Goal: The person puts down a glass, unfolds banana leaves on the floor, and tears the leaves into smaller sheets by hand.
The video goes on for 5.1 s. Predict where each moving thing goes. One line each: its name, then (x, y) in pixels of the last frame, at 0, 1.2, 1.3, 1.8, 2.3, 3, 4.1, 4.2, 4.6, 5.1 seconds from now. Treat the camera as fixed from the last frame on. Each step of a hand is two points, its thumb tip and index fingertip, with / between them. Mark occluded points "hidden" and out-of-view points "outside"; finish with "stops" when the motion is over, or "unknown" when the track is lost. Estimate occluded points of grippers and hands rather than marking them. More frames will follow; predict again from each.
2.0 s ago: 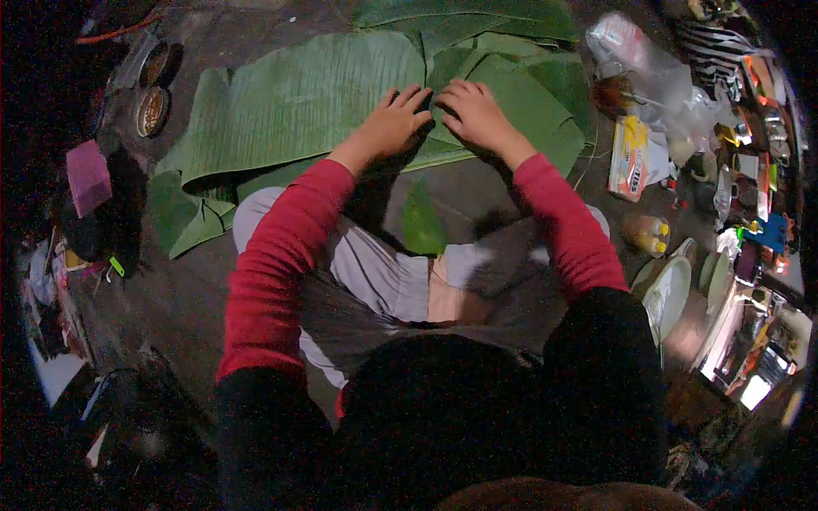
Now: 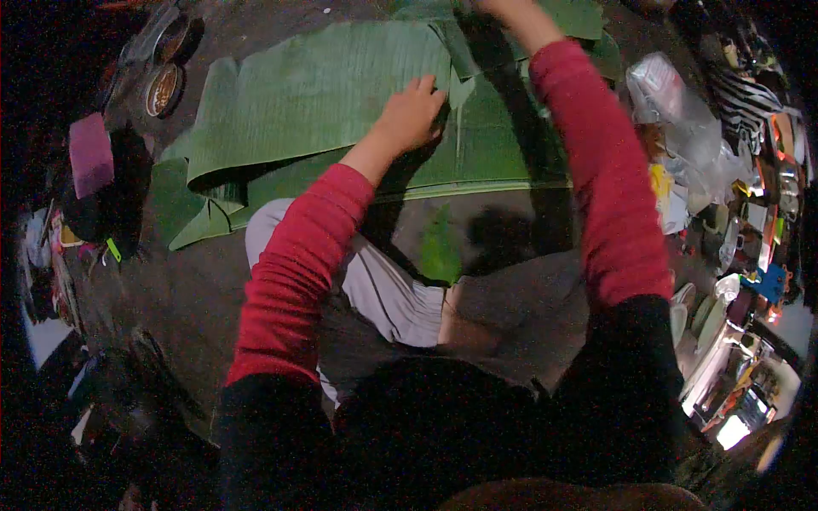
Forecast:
large pale green banana leaf: (322, 95) (431, 118) (429, 112) (436, 104) (437, 102) (406, 110) (448, 129) stops
dark green banana leaf sheet: (543, 18) (553, 42) stops
left hand: (435, 123)/(436, 95) (427, 36)/(422, 30) (414, 31)/(408, 24) (556, 134)/(574, 119) (556, 132)/(572, 117) (460, 140)/(479, 117) (486, 164)/(507, 144) stops
right hand: outside (571, 132)/(573, 127) (564, 137)/(564, 133) (568, 141)/(569, 141) (488, 267)/(490, 264) (515, 269)/(519, 264) (640, 227)/(638, 219) (602, 299)/(601, 292) (593, 371)/(590, 359) (453, 196)/(460, 195)

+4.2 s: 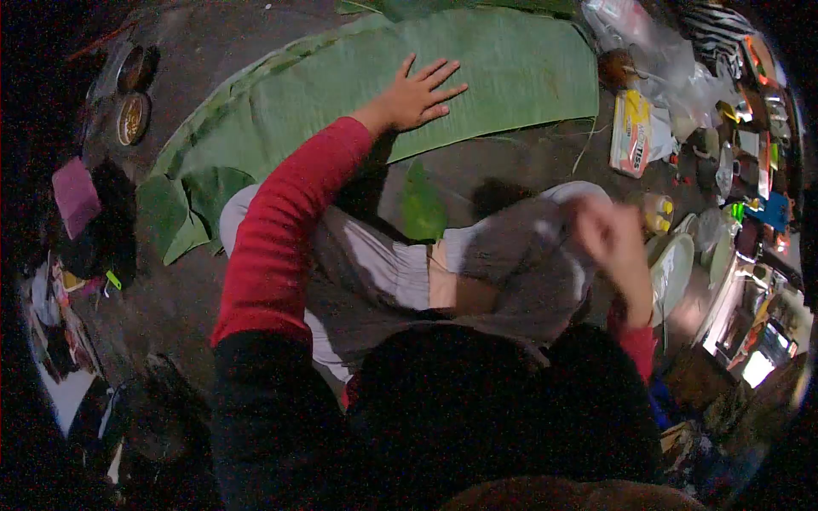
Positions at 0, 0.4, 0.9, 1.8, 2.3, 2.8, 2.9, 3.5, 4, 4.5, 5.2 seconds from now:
large pale green banana leaf: (403, 83) (403, 83) (403, 83) (368, 58) (400, 72) (398, 41) (397, 31) (383, 36) (382, 37) (382, 37) (394, 26)
right hand: (591, 224)/(588, 217) (595, 304)/(590, 292) (418, 149)/(427, 149) (408, 220)/(414, 219) (514, 84)/(505, 98) outside outside (402, 111)/(415, 112) (407, 101)/(418, 101) (496, 317)/(499, 315) (428, 56)/(431, 56)

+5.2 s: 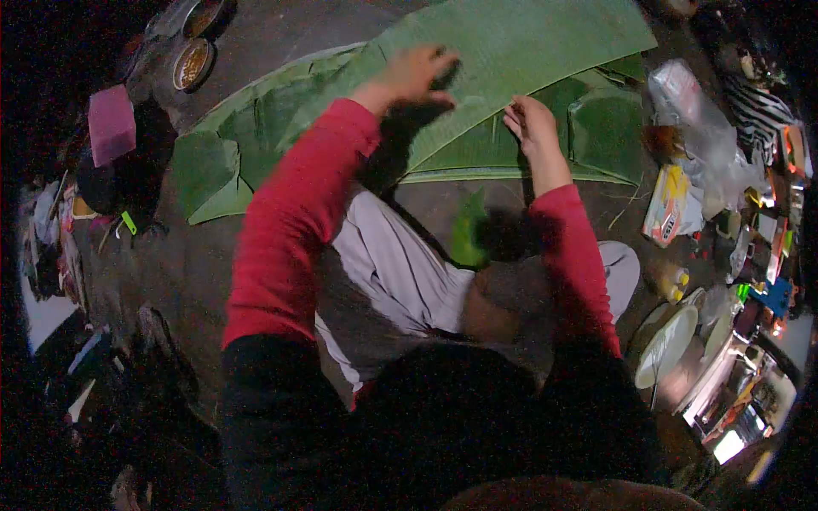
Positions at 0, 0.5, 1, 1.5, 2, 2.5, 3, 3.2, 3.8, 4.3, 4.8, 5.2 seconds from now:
large pale green banana leaf: (492, 57) (444, 47) (462, 54) (451, 60) (476, 55) (532, 42) (530, 45) (530, 46) (529, 46) (540, 58) (528, 79) (518, 83)
tapered banana leaf piece: hidden hidden hidden hidden hidden (377, 98) (361, 106) (345, 106) (133, 135) (152, 55) (319, 85) (319, 85)
left hand: (445, 98)/(449, 55) (336, 87)/(331, 53) (309, 143)/(310, 106) (234, 133)/(239, 124) (386, 35)/(376, 19) (350, 30)/(334, 31) (323, 42)/(311, 49) (291, 47)/(283, 54) (68, 129)/(68, 137) unknown
right hand: (516, 95)/(516, 95) (502, 61)/(505, 69) (585, 43)/(584, 55) (603, 71)/(601, 76) (443, 56)/(452, 32) (435, 57)/(449, 31) (446, 69)/(464, 46) (445, 69)/(464, 45) (445, 69)/(463, 44) (425, 145)/(427, 137) (463, 191)/(464, 183) (465, 185)/(467, 180)

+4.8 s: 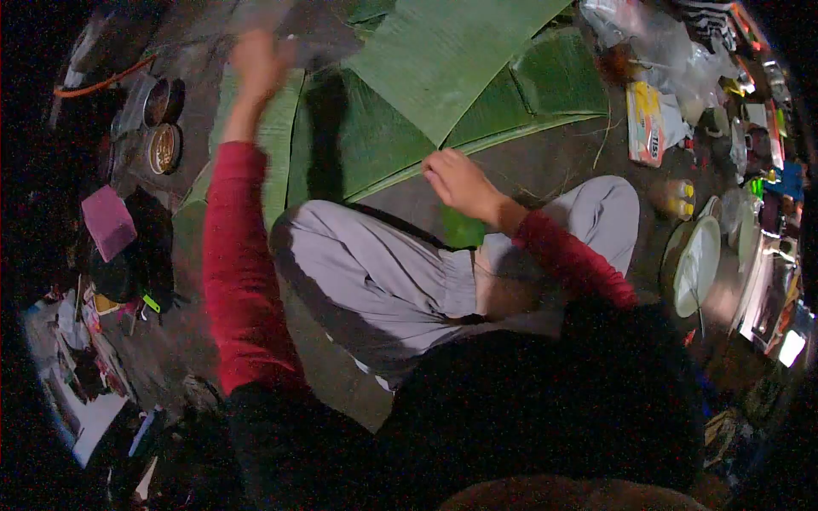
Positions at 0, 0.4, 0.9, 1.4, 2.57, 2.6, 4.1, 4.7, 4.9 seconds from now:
large pale green banana leaf: (447, 54) (443, 61) (437, 60) (428, 71) (415, 79) (409, 82) (388, 67) stops
thin banana leaf edge strip: hidden (427, 158) (485, 132) (464, 147) (547, 142) (545, 151) (470, 75) (476, 77) (521, 44)
left hand: (291, 47)/(272, 29) (457, 110)/(468, 83) (456, 110)/(471, 87) (437, 137)/(452, 109) (448, 117)/(463, 94) (441, 121)/(456, 97) (463, 69)/(474, 48) unknown
right hand: (428, 177)/(427, 170) (430, 172)/(430, 166) (494, 164)/(495, 159) (483, 161)/(493, 164) (558, 149)/(560, 154) (553, 154)/(554, 156) (473, 91)/(480, 71) (485, 61)/(483, 65) (499, 62)/(499, 63)

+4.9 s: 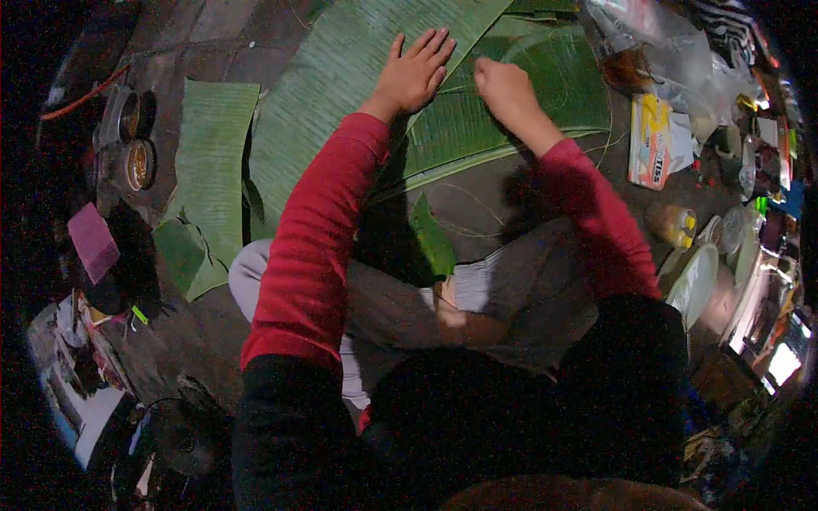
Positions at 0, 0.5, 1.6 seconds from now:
large pale green banana leaf: (348, 83) (348, 83) (367, 56)
thin banana leaf edge strip: (509, 49) (564, 50) (576, 71)
right hand: (481, 71)/(482, 70) (559, 73)/(562, 68) (595, 87)/(599, 88)

